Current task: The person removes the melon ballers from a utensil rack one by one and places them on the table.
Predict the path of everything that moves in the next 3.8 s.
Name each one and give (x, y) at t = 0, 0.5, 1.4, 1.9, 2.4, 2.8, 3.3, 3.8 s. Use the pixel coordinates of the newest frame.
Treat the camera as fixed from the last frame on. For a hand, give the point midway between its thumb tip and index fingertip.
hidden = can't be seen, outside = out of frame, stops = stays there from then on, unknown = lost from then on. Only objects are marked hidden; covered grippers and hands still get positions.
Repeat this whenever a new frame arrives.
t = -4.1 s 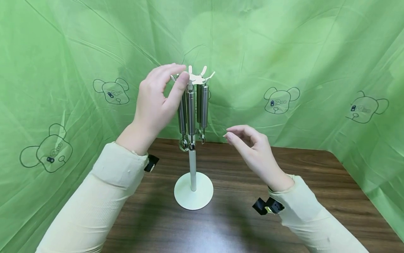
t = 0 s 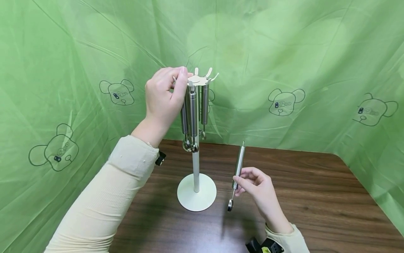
steel melon baller: (237, 176) (236, 184) (237, 188) (236, 192) (237, 197) (236, 199) stops
right hand: (235, 178) (235, 185) (236, 189) (235, 192) (235, 195) stops

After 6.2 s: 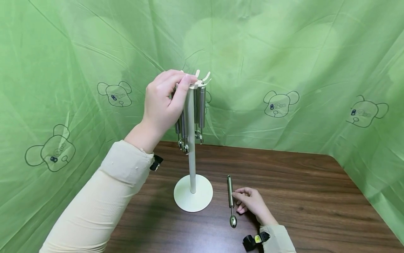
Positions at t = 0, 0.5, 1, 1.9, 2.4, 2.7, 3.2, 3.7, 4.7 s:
right hand: (232, 195) (233, 194) (233, 194) (232, 195) (233, 194) (233, 194) (232, 191) (229, 188) (217, 170)

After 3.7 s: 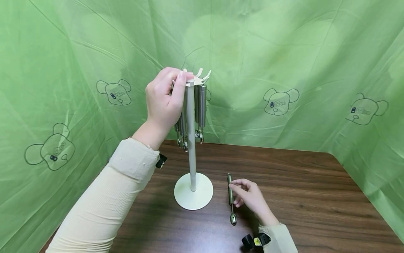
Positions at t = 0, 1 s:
right hand: (229, 186) (218, 168)

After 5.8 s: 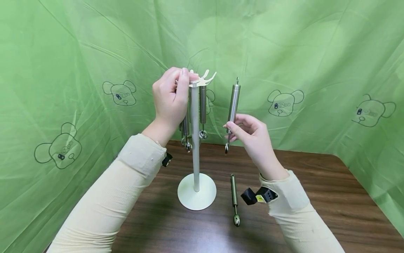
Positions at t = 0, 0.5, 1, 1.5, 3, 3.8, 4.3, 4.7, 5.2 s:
steel melon baller: (232, 116) (236, 137) (240, 150) (243, 160) (252, 170) (253, 181) (250, 189) (249, 194) (248, 198)
right hand: (227, 123) (231, 142) (235, 155) (238, 164) (248, 174) (250, 183) (248, 190) (247, 194) (246, 198)

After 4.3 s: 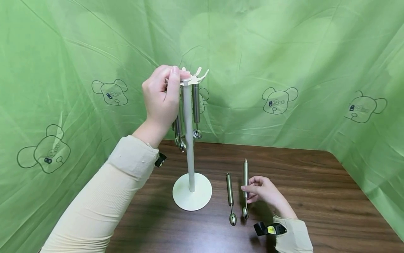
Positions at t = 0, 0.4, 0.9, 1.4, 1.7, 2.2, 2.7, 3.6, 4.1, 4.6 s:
steel melon baller: (246, 188) (245, 194) (244, 198) (243, 200) (242, 201) (243, 201) (241, 201) stops
right hand: (244, 190) (242, 193) (241, 198) (240, 199) (240, 201) (241, 202) (240, 201) (237, 195) (240, 185) (238, 182)

